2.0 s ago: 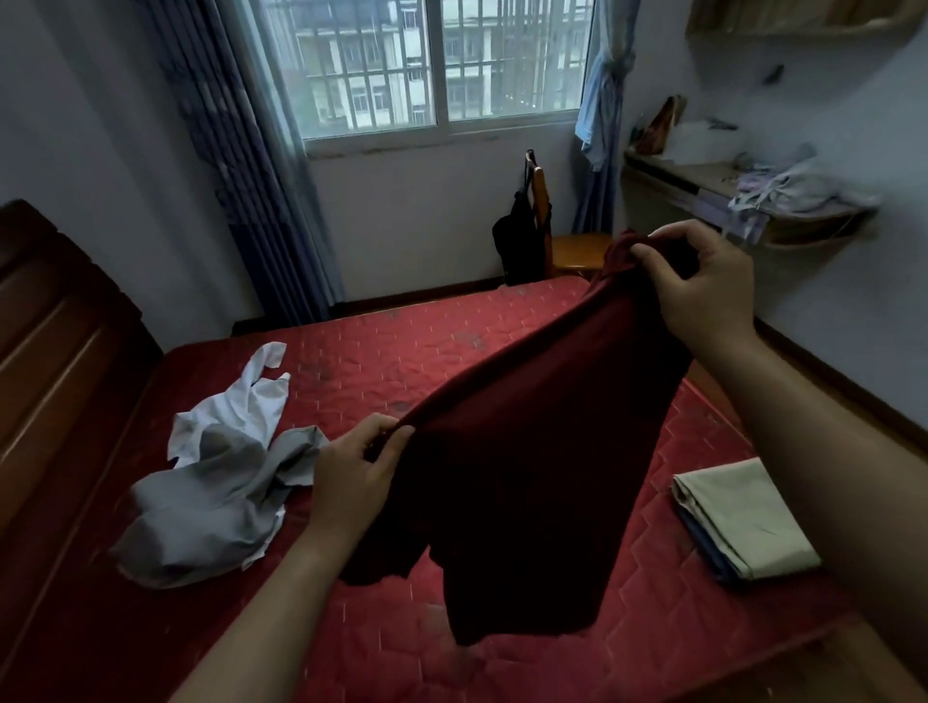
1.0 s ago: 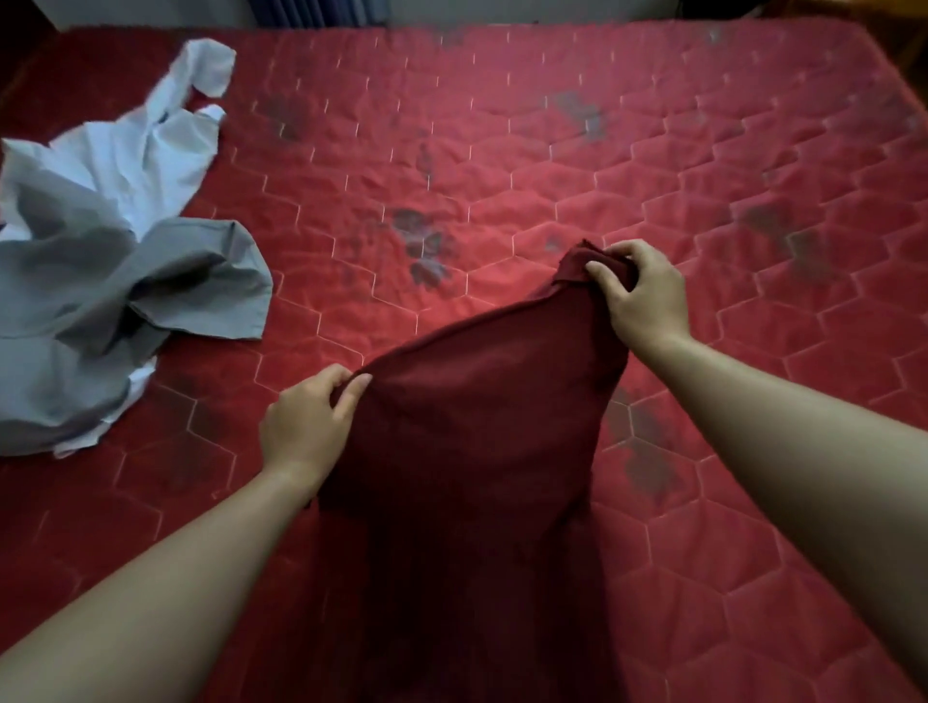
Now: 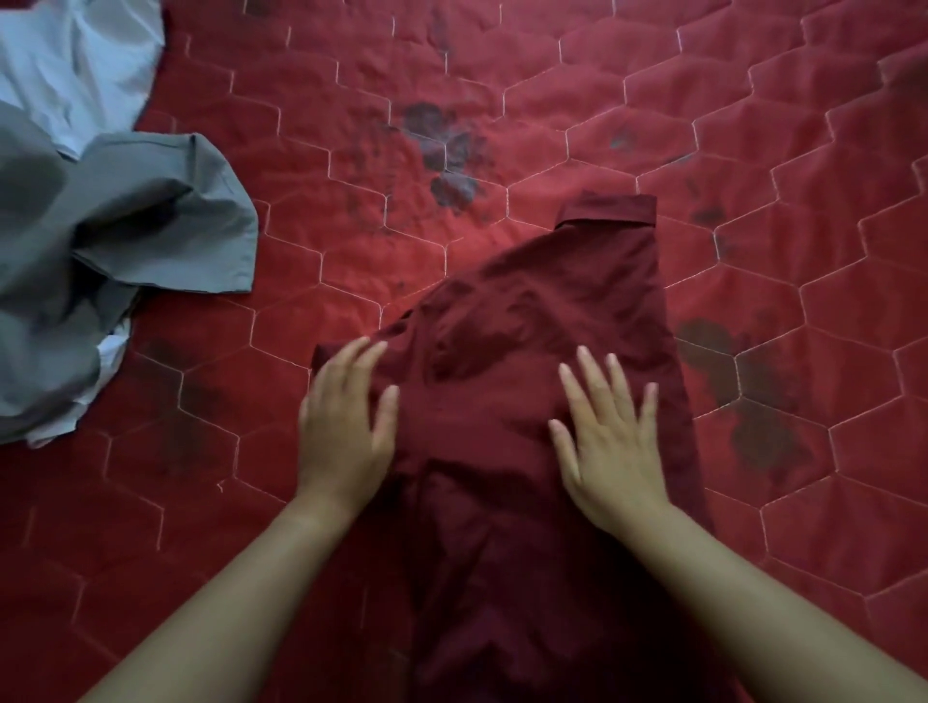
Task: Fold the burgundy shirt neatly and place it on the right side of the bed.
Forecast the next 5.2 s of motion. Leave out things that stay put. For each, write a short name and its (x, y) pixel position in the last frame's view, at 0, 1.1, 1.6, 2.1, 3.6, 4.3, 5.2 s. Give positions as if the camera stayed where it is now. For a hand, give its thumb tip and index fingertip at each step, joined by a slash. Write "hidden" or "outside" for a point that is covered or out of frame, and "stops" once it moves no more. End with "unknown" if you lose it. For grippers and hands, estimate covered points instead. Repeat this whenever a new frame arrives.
burgundy shirt: (522, 457) (530, 443) (533, 440) (571, 554) (578, 464) (572, 552) (557, 365)
left hand: (392, 386)/(381, 344) (362, 422)/(362, 375) (330, 393)/(302, 371) (542, 529)/(526, 513) (519, 420)/(518, 371) outside/(462, 613) (493, 424)/(456, 371)
right hand: (552, 418)/(564, 365) (409, 429)/(415, 375) (468, 475)/(483, 417) (633, 522)/(661, 470) (617, 418)/(638, 363) outside/(708, 654) (616, 419)/(648, 367)

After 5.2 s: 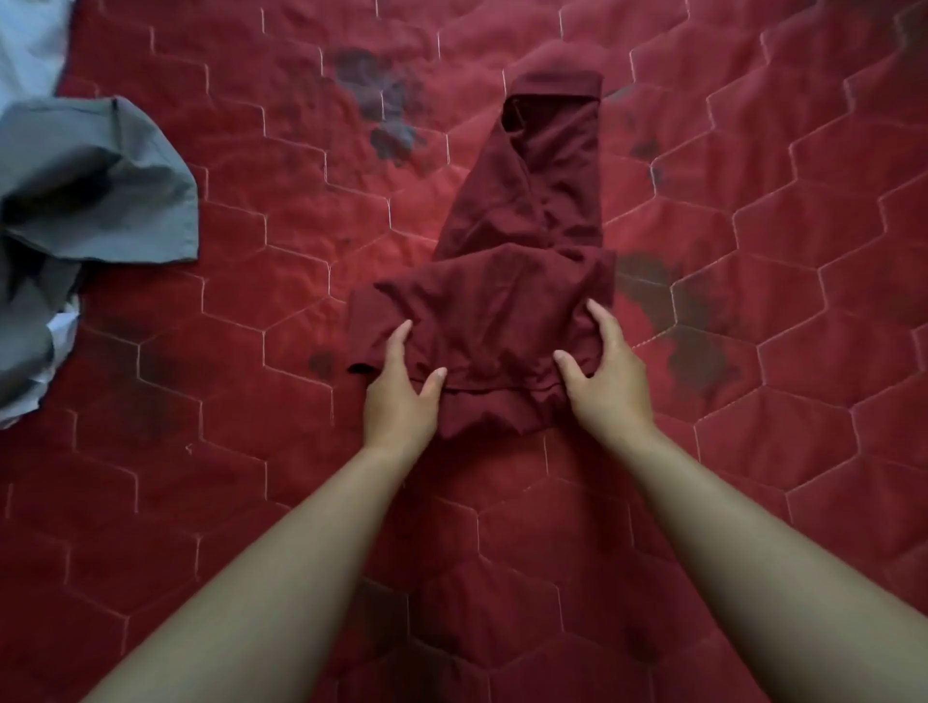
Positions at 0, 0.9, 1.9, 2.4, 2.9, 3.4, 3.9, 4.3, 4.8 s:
burgundy shirt: (500, 304) (500, 403) (493, 387) (495, 379) (512, 311) (510, 335) (504, 354) (495, 382) (485, 484)
left hand: (443, 366)/(404, 319) (405, 279)/(364, 217) (396, 322)/(394, 334) (420, 322)/(366, 287) (414, 199)/(383, 160) (498, 378)/(494, 332) (454, 523)/(453, 482) (442, 515)/(442, 490) (428, 485)/(433, 463)
right hand: (558, 351)/(587, 299) (628, 236)/(671, 175) (573, 357)/(588, 307) (567, 286)/(598, 226) (619, 183)/(653, 134) (552, 345)/(561, 297) (574, 512)/(577, 488) (586, 504)/(578, 487) (611, 469)/(614, 445)

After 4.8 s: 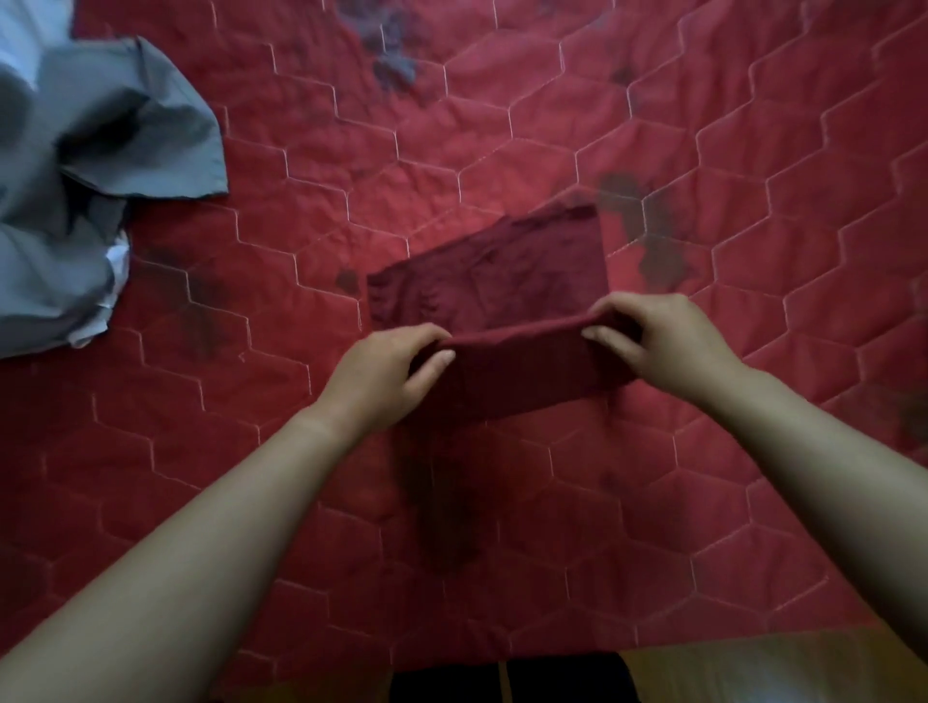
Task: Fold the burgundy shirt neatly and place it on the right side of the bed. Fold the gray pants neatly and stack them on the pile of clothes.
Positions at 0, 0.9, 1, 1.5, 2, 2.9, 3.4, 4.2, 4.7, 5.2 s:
burgundy shirt: (496, 322) (496, 301) (502, 302) (649, 368) (750, 385) (726, 377) stops
gray pants: (87, 167) (87, 167) (87, 167) (87, 167) (87, 167) (87, 167) (87, 167) (54, 212) (90, 233) (209, 292)
left hand: (450, 351)/(452, 339) (444, 281)/(391, 256) (456, 281)/(406, 255) (595, 363)/(562, 314) (745, 403)/(747, 358) (469, 347)/(440, 296) outside outside outside (211, 375)/(196, 341)
right hand: (586, 335)/(589, 319) (547, 262)/(574, 213) (553, 261)/(578, 214) (719, 340)/(748, 301) (792, 394)/(815, 358) (508, 347)/(528, 295) (57, 278)/(105, 222) (28, 235)/(19, 214) (180, 242)/(163, 235) (314, 331)/(310, 304)

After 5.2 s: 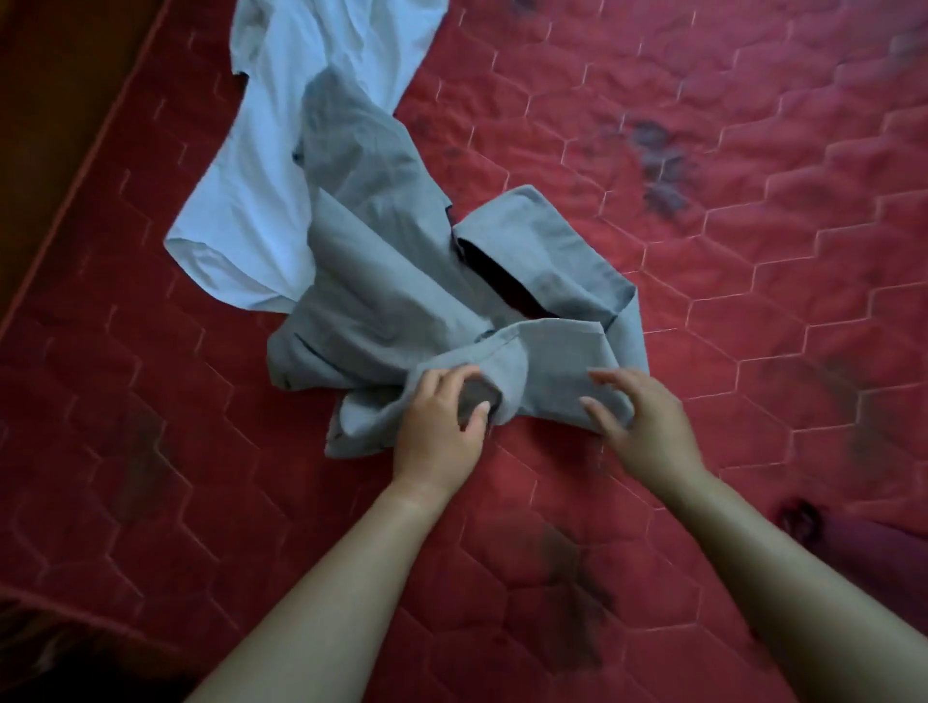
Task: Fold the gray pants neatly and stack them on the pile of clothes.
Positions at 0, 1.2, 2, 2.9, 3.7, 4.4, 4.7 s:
gray pants: (435, 312) (473, 288) (435, 326) (263, 179) (419, 203) (535, 256) (550, 246)
left hand: (483, 404)/(479, 369) (327, 439)/(318, 427) (209, 360)/(193, 370) unknown
right hand: (583, 403)/(587, 378) (330, 341)/(341, 326) (223, 263)/(233, 202) unknown

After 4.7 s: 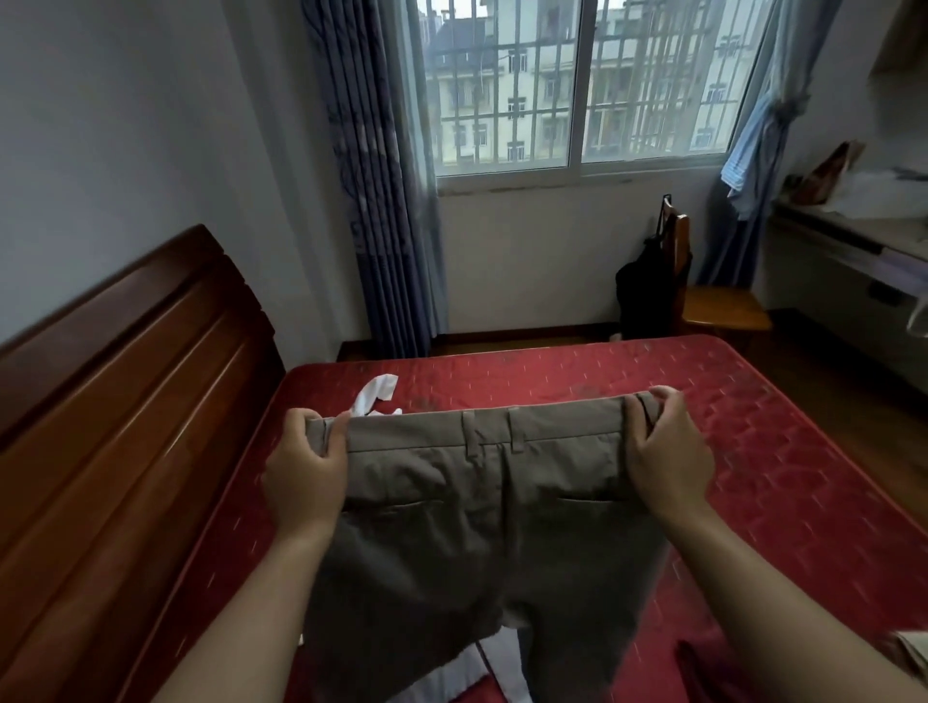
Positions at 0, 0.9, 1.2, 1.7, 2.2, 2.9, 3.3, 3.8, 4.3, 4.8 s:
gray pants: (486, 536) (503, 468) (495, 299) (535, 269) (526, 472) (567, 604) (535, 566) (532, 618) (527, 622) (527, 630)
left hand: (343, 414)/(323, 431) (465, 353)/(458, 346) (409, 63)/(398, 39) outside (455, 291)/(437, 248) (523, 557)/(510, 521) (493, 517)/(475, 494) (503, 638)/(490, 634) (480, 645)/(478, 635) (494, 677)/(475, 648)
right hand: (632, 398)/(650, 392) (584, 367)/(598, 328) (610, 151)/(611, 126) outside (594, 358)/(628, 302) (616, 537)/(628, 498) (558, 495)/(574, 471) (560, 628)/(570, 607) (558, 657)/(570, 624) (565, 675)/(586, 636)

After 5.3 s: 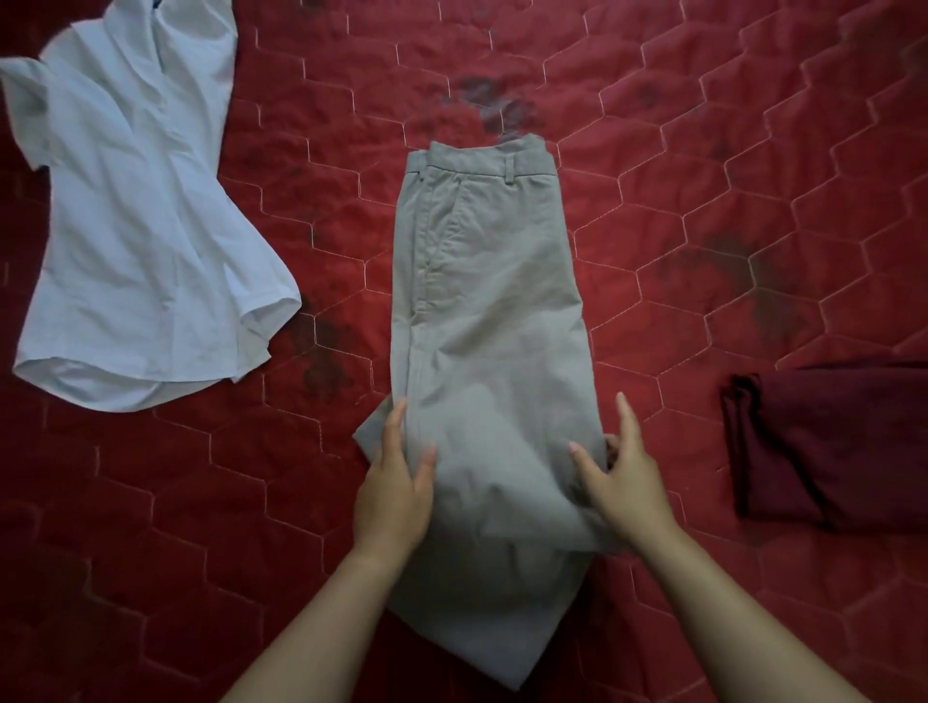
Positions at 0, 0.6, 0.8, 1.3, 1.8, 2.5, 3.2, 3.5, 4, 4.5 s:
gray pants: (490, 391) (489, 394) (488, 392) (489, 396) (491, 356) (499, 280) (496, 338) (488, 376) (481, 431) (461, 448)
left hand: (431, 444)/(408, 396) (425, 519)/(388, 483) (428, 518)/(395, 484) (423, 425)/(423, 400) (442, 304)/(389, 278) (439, 265)/(422, 248) (372, 463)/(367, 444) (370, 498)/(363, 487) (371, 557)/(362, 546) (318, 564)/(311, 555)
right hand: (567, 447)/(619, 387) (557, 520)/(584, 486) (538, 532)/(570, 490) (569, 432)/(579, 421) (535, 286)/(571, 243) (550, 256)/(577, 227) (497, 476)/(517, 430) (499, 490)/(519, 448) (469, 567)/(497, 510) (482, 613)/(506, 546)

